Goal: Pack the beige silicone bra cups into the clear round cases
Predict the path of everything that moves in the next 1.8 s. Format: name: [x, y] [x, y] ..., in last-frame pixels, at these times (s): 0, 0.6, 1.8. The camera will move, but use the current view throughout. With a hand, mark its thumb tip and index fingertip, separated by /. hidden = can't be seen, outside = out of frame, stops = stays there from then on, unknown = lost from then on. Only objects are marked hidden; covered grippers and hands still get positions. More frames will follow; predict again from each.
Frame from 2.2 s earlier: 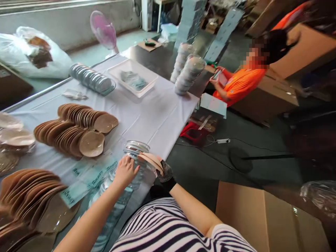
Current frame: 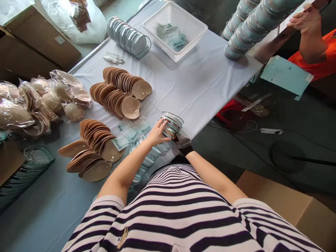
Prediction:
beige silicone bra cup pair: [106, 160] [106, 160] [95, 168]
left hand: [169, 139]/[168, 122] [171, 138]/[170, 135] [114, 148]/[112, 147]
right hand: [173, 137]/[173, 137] [175, 138]/[172, 139] [160, 135]/[162, 134]

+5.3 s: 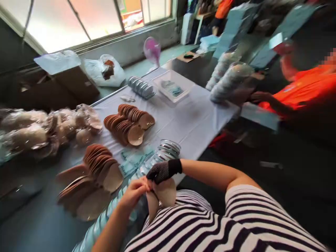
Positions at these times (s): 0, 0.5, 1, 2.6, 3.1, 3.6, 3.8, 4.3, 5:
beige silicone bra cup pair: hidden hidden [138, 204] [113, 201] [121, 193] [133, 180] [153, 163] [166, 178] [161, 186]
small teal-printed sachet: hidden hidden hidden [89, 183] [124, 194] [135, 188] [153, 168] [165, 182] hidden

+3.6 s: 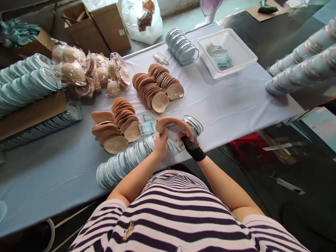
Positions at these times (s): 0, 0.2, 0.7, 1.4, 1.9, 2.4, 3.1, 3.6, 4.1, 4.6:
beige silicone bra cup pair: [175, 127] [197, 126] [199, 146] [190, 148] [182, 150] [180, 141] [181, 139] hidden hidden hidden
small teal-printed sachet: [174, 134] [194, 130] [196, 148] hidden hidden hidden hidden hidden hidden hidden
left hand: [166, 127]/[166, 125] [175, 132]/[176, 131] [179, 141]/[182, 141] [177, 145]/[179, 139] [177, 139]/[180, 134] [178, 146]/[182, 126] [177, 145]/[181, 132] [177, 145]/[179, 137] [177, 145]/[177, 139] [181, 142]/[181, 130]

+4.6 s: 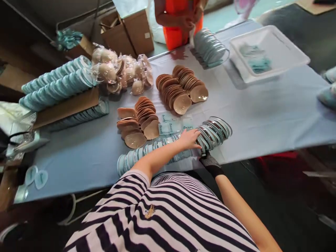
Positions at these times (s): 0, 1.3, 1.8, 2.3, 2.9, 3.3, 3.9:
beige silicone bra cup pair: [144, 136] [133, 133] [159, 172] [162, 165] [167, 170] [158, 171] [158, 163]
left hand: [201, 147]/[201, 135] [132, 133]/[134, 135] [156, 162]/[157, 166] [164, 159]/[165, 164] [163, 170]/[168, 168] unknown

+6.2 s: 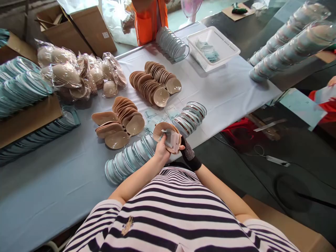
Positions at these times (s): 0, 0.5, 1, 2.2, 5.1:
beige silicone bra cup pair: [167, 136] [178, 136] [187, 136] [178, 134] hidden
beige silicone bra cup pair: [127, 132] [127, 132] [127, 132] [127, 132] [167, 157]
left hand: [165, 132]/[170, 132] [170, 133]/[170, 129] [174, 137]/[175, 133] [175, 140]/[176, 131] [161, 150]/[162, 153]

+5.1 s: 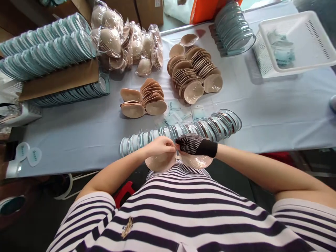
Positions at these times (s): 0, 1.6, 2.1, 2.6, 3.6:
beige silicone bra cup pair: [178, 159] [185, 160] [176, 162] [171, 150] [159, 132]
left hand: [174, 150]/[174, 152] [182, 158]/[180, 158] unknown
right hand: [178, 146]/[177, 148] [182, 153]/[182, 152] [169, 156]/[170, 156] [181, 134]/[179, 134] [174, 118]/[174, 119]

